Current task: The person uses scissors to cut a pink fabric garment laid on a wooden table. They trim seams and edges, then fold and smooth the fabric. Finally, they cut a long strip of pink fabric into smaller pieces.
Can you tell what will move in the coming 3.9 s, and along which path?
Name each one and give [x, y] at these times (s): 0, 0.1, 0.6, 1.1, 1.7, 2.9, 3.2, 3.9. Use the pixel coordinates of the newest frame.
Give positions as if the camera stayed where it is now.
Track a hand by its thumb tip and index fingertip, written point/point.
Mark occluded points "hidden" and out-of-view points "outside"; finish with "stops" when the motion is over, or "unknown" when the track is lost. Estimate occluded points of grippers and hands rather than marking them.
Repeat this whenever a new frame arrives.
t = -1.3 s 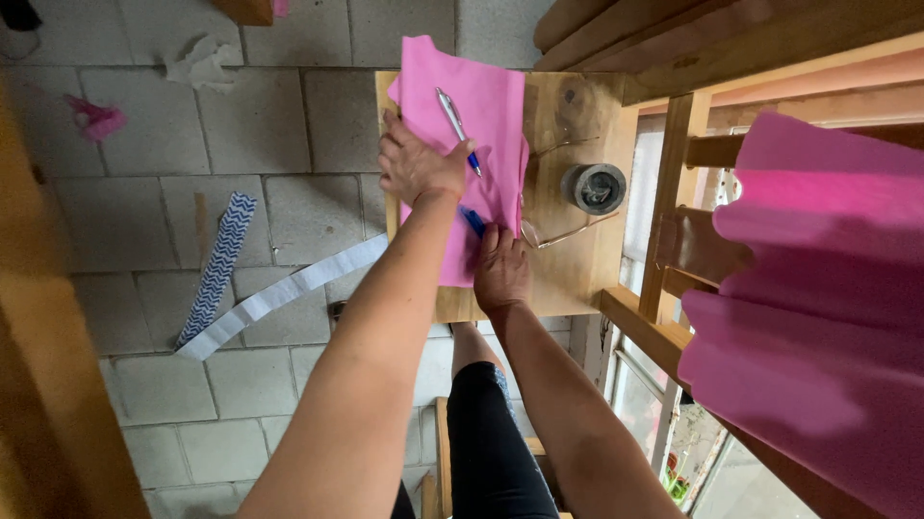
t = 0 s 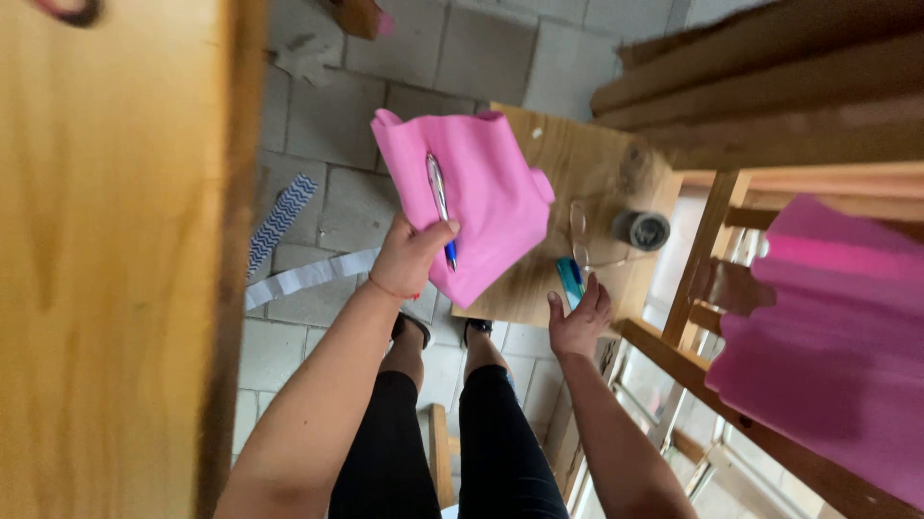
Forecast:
folded pink fabric: [466, 195] [436, 207] outside outside outside outside outside outside
silver and blue pen: [442, 211] [400, 225] outside outside outside outside stops
left hand: [457, 217]/[455, 209] [424, 237]/[419, 219] outside [117, 405]/[76, 389] [79, 231]/outside outside [14, 340]/outside outside
right hand: [550, 293]/[591, 270] [551, 278]/[563, 259] [115, 288]/[125, 243] outside outside outside [17, 219]/outside outside

